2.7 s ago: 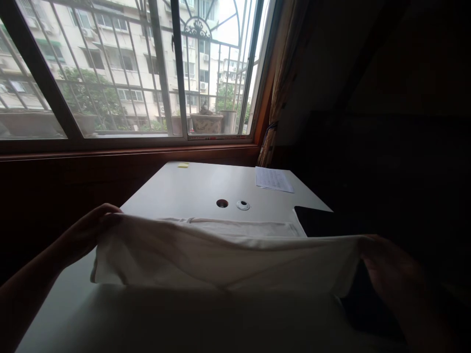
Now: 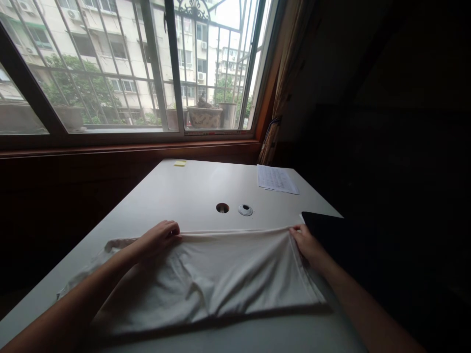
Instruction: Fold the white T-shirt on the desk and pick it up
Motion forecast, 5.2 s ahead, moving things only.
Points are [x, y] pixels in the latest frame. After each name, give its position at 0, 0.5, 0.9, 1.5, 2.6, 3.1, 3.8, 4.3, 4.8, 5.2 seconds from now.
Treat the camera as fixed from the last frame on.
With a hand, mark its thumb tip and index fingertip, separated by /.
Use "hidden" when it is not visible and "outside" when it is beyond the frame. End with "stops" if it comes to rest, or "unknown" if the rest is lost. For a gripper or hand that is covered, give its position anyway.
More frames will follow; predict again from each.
white T-shirt: [213, 278] [213, 277] [213, 276] [208, 271] [202, 274] [200, 280] [202, 305] [203, 302] [201, 301] [199, 297]
left hand: [182, 235]/[177, 237] [178, 231]/[174, 233] [179, 237]/[174, 239] [181, 235]/[182, 231] [124, 313]/[148, 297] unknown
right hand: [291, 228]/[292, 232] [287, 225]/[288, 229] [283, 221]/[286, 224] [287, 238]/[287, 226] [303, 246]/[305, 233] [328, 294]/[319, 255] [297, 263]/[299, 264] [294, 250]/[295, 246] unknown

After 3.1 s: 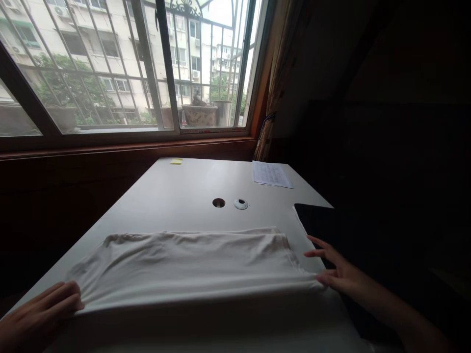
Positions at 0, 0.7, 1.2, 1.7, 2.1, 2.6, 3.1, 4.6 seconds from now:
white T-shirt: [197, 270] [198, 290] [199, 288] [198, 288] [196, 284] [196, 282] [194, 278] [187, 272]
right hand: [314, 274]/[308, 241] [287, 249]/[289, 250] [285, 237]/[286, 234] unknown

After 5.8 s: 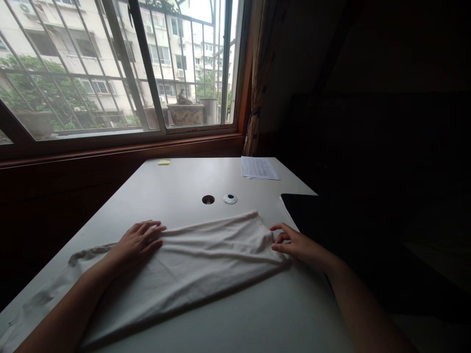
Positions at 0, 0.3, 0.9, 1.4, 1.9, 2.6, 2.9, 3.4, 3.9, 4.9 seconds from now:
left hand: [160, 241]/[166, 228] [159, 241]/[166, 228] [159, 240]/[166, 227] [159, 240]/[165, 227] [155, 237]/[159, 223] [153, 237]/[157, 223] [154, 237]/[158, 223] [165, 241]/[170, 227] [170, 246]/[176, 228] [160, 239]/[163, 223]
right hand: [273, 245]/[271, 234] [282, 247]/[278, 235] [266, 235]/[270, 237] [269, 231]/[271, 232] [281, 251]/[284, 249] [293, 267]/[290, 267] [296, 260]/[295, 262] [289, 253]/[286, 253] [267, 233]/[269, 230] [230, 228]/[231, 213]

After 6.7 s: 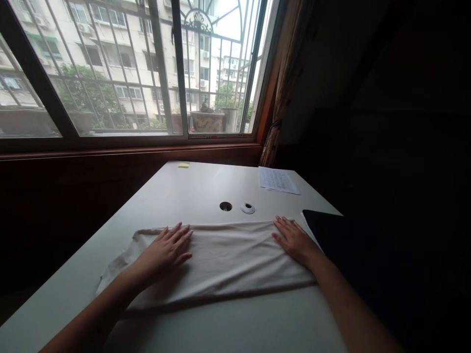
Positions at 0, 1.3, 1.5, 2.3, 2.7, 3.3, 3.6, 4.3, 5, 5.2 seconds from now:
left hand: [189, 255]/[194, 233] [189, 248]/[192, 226] [188, 248]/[190, 225] [164, 234]/[169, 222] [146, 228]/[150, 219] [146, 230]/[143, 232] [147, 229]/[143, 232] [147, 229]/[143, 231] [147, 226]/[142, 229] [146, 224]/[147, 223]
right hand: [273, 235]/[272, 221] [268, 231]/[272, 219] [270, 231]/[274, 220] [276, 228]/[282, 219] stops

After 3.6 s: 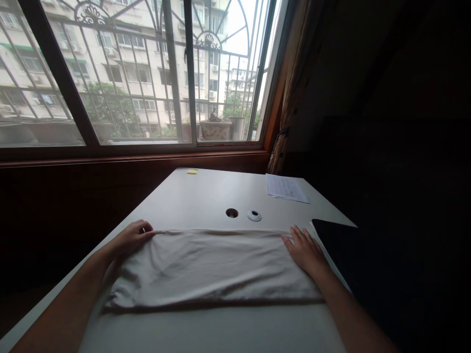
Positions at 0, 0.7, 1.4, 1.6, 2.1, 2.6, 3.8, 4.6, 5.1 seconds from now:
left hand: [156, 232]/[152, 235] [156, 232]/[152, 234] [156, 229]/[152, 232] [155, 227]/[156, 226] [208, 257]/[216, 239] [199, 248]/[202, 228] [179, 234]/[177, 221] [175, 232]/[174, 220] [171, 231]/[173, 222]

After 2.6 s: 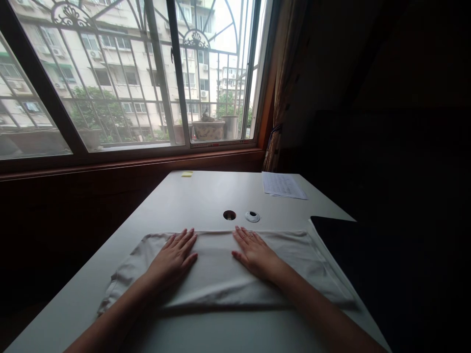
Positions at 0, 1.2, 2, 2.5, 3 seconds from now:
left hand: [196, 256]/[199, 235] [174, 242]/[173, 229] [170, 240]/[169, 228] [166, 240]/[168, 229] [166, 239]/[162, 237]

